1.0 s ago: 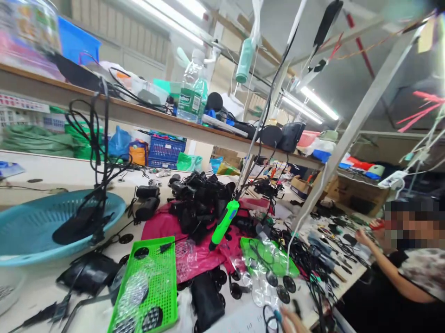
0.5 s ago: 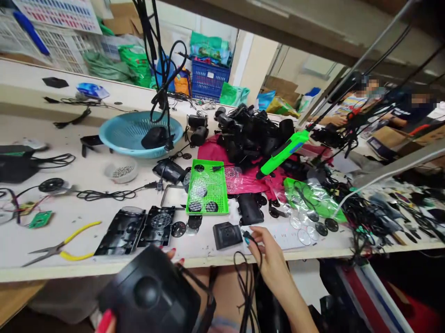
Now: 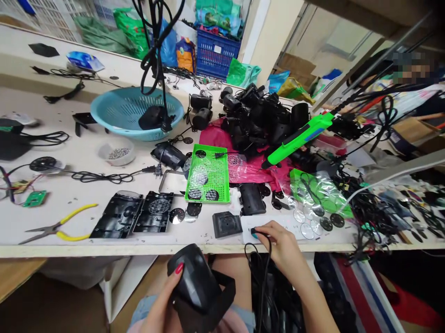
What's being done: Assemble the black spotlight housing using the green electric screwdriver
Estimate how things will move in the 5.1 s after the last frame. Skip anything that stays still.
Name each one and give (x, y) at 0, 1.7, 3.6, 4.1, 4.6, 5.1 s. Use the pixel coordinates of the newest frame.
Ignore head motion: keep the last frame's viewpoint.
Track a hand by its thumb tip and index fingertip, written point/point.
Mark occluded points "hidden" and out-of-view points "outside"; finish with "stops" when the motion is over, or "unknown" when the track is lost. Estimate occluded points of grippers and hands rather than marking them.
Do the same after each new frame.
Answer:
black spotlight housing body with wiring and power cord: (195, 287) (186, 310) (217, 304) (203, 276) (197, 262) (203, 276)
black spotlight cover half with bracket: (198, 287) (188, 305) (218, 299) (203, 272) (197, 259) (205, 272)
green electric screwdriver: (299, 141) (299, 141) (299, 141) (298, 141) (298, 238) (294, 304)
left hand: (187, 269)/(189, 259) (166, 288)/(191, 292) (202, 262)/(216, 250) (189, 252)/(210, 245) (189, 253)/(192, 225) (214, 268)/(202, 228)
right hand: (259, 233)/(253, 231) (254, 225)/(265, 227) (226, 251)/(206, 250) (295, 153)/(311, 141) (291, 232)/(282, 206) (286, 303)/(274, 306)

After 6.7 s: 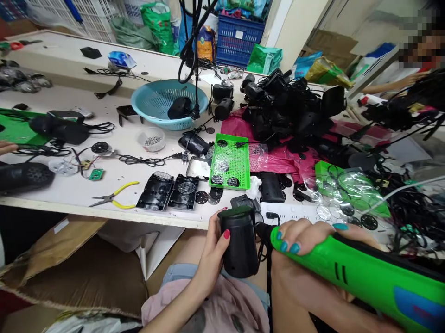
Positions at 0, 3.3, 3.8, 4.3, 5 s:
black spotlight housing body with wiring and power cord: (239, 243) (216, 231) (217, 230) (226, 231) (229, 220)
black spotlight cover half with bracket: (240, 241) (216, 229) (217, 227) (227, 230) (230, 218)
green electric screwdriver: (358, 270) hidden (369, 276) (357, 267) (397, 208)
left hand: (224, 229)/(221, 211) (198, 209)/(226, 206) (202, 208)/(231, 209) (212, 209)/(241, 217) (229, 217)/(215, 202)

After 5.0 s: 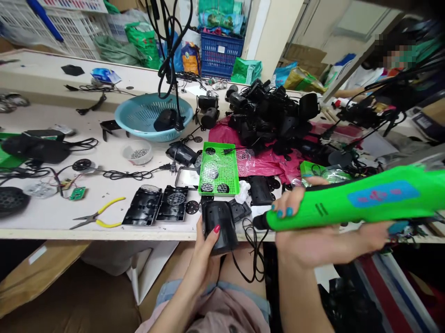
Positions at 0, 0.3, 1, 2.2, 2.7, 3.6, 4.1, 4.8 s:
black spotlight housing body with wiring and power cord: (219, 228) (215, 228) (216, 242) (199, 237) (199, 243) (210, 247) (218, 258) (214, 249)
black spotlight cover half with bracket: (220, 226) (216, 226) (219, 239) (248, 199) (228, 199) (230, 192) stops
green electric screwdriver: (355, 201) (316, 161) (306, 140) stops
left hand: (218, 224)/(206, 210) (203, 219)/(212, 212) (194, 218)/(208, 208) (182, 218)/(197, 207) (181, 223)/(200, 212) (194, 223)/(219, 224) (202, 231)/(209, 215) (197, 224)/(226, 231)
right hand: (389, 210)/(306, 181) (314, 178)/(325, 162) (217, 262)/(207, 217) (233, 217)/(243, 181) (219, 209)/(214, 186) (221, 219)/(219, 221) (199, 210)/(208, 227) (233, 206)/(227, 209)

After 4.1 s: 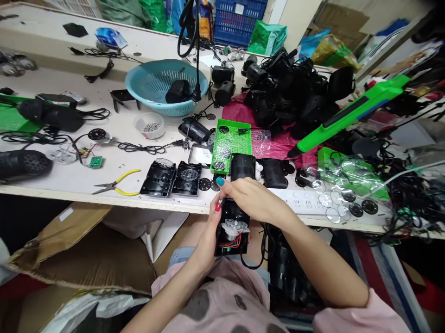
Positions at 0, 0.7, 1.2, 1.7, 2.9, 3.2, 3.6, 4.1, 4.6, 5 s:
black spotlight housing body with wiring and power cord: (233, 229) (228, 222) (231, 219) (235, 221) (229, 217) (227, 214) (225, 213) (226, 215) (232, 214) (234, 219)
left hand: (217, 204)/(223, 191) (213, 198)/(240, 208) (216, 195)/(233, 200) (222, 198)/(228, 198) (213, 198)/(227, 199) (213, 197)/(227, 197) (210, 198)/(226, 198) (233, 234)/(225, 204) unknown
right hand: (218, 183)/(223, 201) (254, 182)/(246, 185) (256, 224)/(249, 221) (255, 228)/(247, 222) (257, 222)/(250, 220) (254, 227)/(248, 226) (244, 251)/(243, 245) (246, 257)/(241, 253) (260, 253)/(254, 253) (267, 242)/(263, 239)

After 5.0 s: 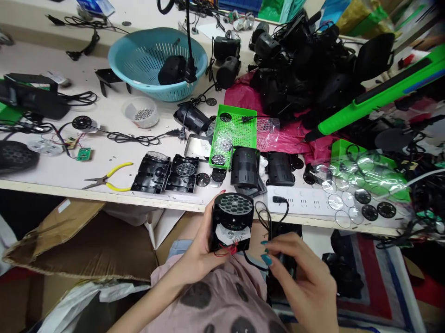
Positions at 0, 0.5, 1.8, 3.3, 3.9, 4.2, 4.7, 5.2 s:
black spotlight housing body with wiring and power cord: (232, 223) (242, 235) (224, 216) (216, 209) (213, 205) stops
left hand: (235, 247)/(220, 198) (240, 258)/(234, 203) (233, 239)/(216, 200) (230, 222)/(210, 198) (226, 218)/(208, 198) (226, 218)/(207, 197) (227, 217)/(207, 195) (229, 219)/(212, 197)
right hand: (268, 255)/(262, 253) (257, 242)/(253, 240) (250, 238)/(245, 238) (246, 242)/(240, 240) (241, 240)/(236, 231) (243, 235)/(235, 231) (233, 229)/(234, 236) (238, 231)/(232, 236)

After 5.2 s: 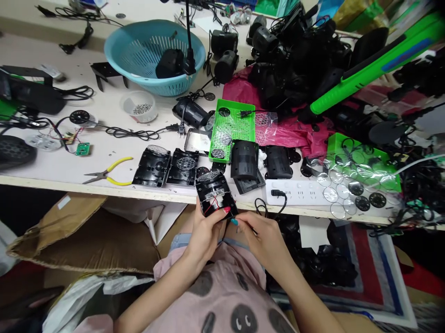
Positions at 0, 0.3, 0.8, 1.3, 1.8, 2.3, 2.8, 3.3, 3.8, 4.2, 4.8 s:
black spotlight housing body with wiring and power cord: (215, 195) (214, 193) (215, 191) (218, 192) (217, 191) (212, 197) (215, 197) (213, 203) (212, 205) (220, 207) (225, 204)
black spotlight cover half with bracket: (244, 161) (244, 161) (243, 162) (244, 165) (238, 172) (216, 192) (217, 194) (214, 200) (213, 203) (220, 205) (225, 202)
left hand: (230, 209)/(213, 189) (227, 206)/(211, 187) (228, 204)/(216, 188) (226, 205)/(219, 184) (194, 183)/(214, 177) (190, 184)/(213, 175) (206, 189)/(214, 177) (215, 199)/(210, 179) (216, 201)/(210, 182) (227, 207)/(217, 183) (233, 202)/(223, 183)
right hand: (239, 220)/(233, 226) (239, 215)/(234, 221) (246, 181)/(243, 143) (247, 180)/(237, 147) (248, 197)/(234, 149) (230, 211)/(204, 177) (230, 215)/(206, 177) (235, 216)/(204, 184) (231, 224)/(202, 190) (214, 186)/(221, 168) (222, 182)/(222, 175)

